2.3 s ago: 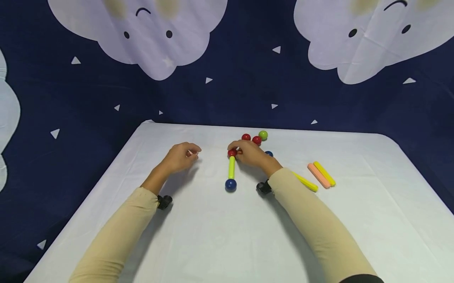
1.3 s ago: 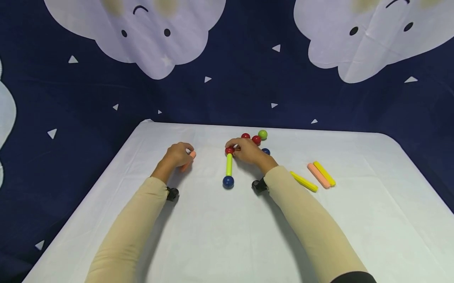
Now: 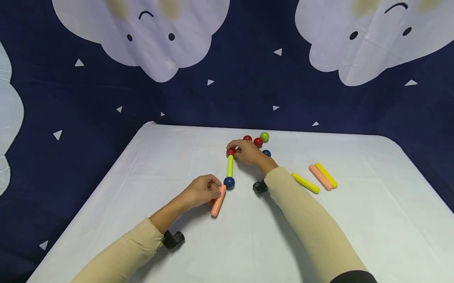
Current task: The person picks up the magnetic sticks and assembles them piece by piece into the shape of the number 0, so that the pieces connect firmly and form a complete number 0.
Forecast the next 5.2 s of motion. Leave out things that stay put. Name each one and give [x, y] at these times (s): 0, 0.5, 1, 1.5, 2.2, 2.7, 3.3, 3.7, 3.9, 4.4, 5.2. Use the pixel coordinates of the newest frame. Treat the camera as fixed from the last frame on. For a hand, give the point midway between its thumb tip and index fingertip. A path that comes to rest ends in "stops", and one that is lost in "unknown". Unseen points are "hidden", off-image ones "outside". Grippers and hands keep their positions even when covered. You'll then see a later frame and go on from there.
red magnetic ball: [258, 142] [258, 142] [258, 142] [258, 142] [258, 142] [258, 142] [258, 145] [259, 146] [260, 146] [269, 144] [258, 200]
left hand: [222, 191] [222, 193] [222, 192] [223, 191] [221, 179] [227, 178] [229, 181] [229, 182] [229, 181] [230, 181] [232, 177]
right hand: [232, 151] [232, 152] [231, 152] [231, 152] [264, 139] [266, 141] [260, 142] [261, 145] [261, 145] [267, 145] [257, 204]

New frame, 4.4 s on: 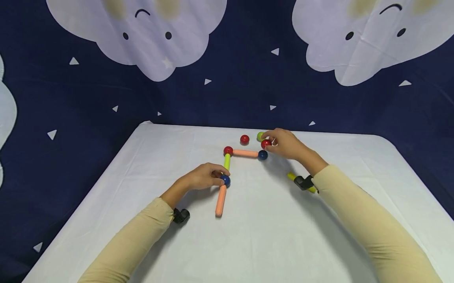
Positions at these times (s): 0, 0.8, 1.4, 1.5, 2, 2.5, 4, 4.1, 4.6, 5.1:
red magnetic ball: [266, 144] [256, 200] [237, 216] [235, 218] [226, 219] stops
left hand: [228, 180] [229, 176] [229, 176] [229, 176] [229, 176] [230, 176] [219, 181] [218, 184] [223, 211] [225, 218]
right hand: [265, 145] [255, 203] [238, 219] [233, 220] [225, 222] [223, 221] [256, 186] [266, 183] [298, 176] [296, 180]

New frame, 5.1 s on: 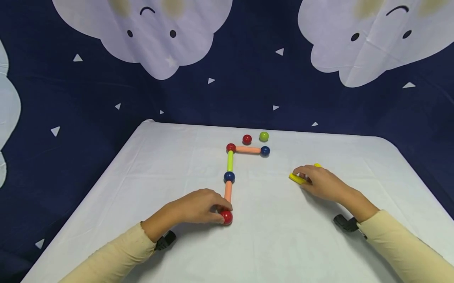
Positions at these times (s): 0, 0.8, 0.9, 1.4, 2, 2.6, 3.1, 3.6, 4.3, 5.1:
yellow magnetic stick: [301, 182] [290, 188] [288, 190] [270, 206] [255, 216] [247, 218] stops
left hand: [228, 217] [228, 216] [228, 216] [228, 217] [228, 216] [229, 216] [229, 216] [230, 216] [228, 193] [233, 175]
right hand: [298, 181] [289, 187] [286, 188] [268, 205] [252, 218] [243, 221] [243, 220] [267, 197] [286, 181] [281, 166]

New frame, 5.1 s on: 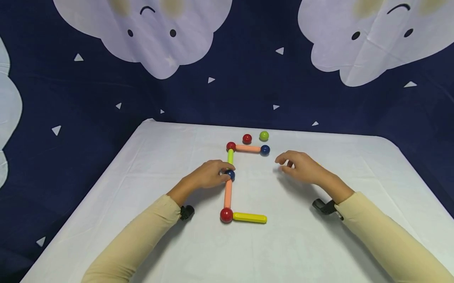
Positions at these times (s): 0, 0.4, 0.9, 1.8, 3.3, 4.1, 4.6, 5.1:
green magnetic ball: [264, 136] [264, 136] [264, 136] [272, 140] [278, 177] [272, 215] stops
right hand: [280, 165] [278, 148] [271, 135] [272, 139] [276, 177] [267, 222] stops

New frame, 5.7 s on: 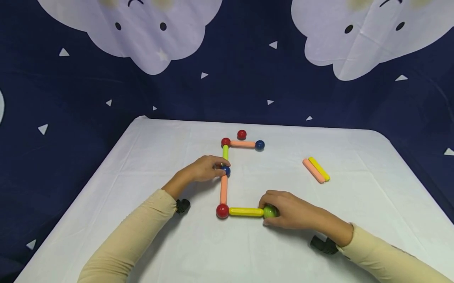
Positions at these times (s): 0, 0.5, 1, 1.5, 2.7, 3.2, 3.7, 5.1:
yellow magnetic stick: [319, 169] [319, 169] [319, 169] [319, 169] [320, 171] [329, 157] [299, 155] [268, 188]
right hand: [263, 218] [264, 215] [293, 172] [320, 160] [318, 168] [326, 149] [298, 147] [265, 181]

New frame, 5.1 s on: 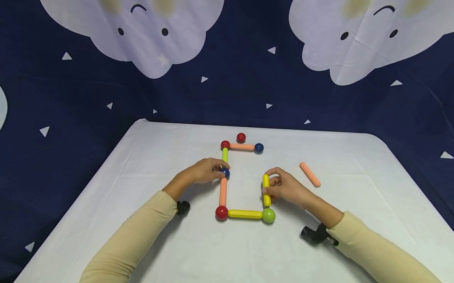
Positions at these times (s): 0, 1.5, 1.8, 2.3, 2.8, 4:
right hand: [265, 183] [268, 180] [267, 171] [256, 145] [246, 135] [244, 135]

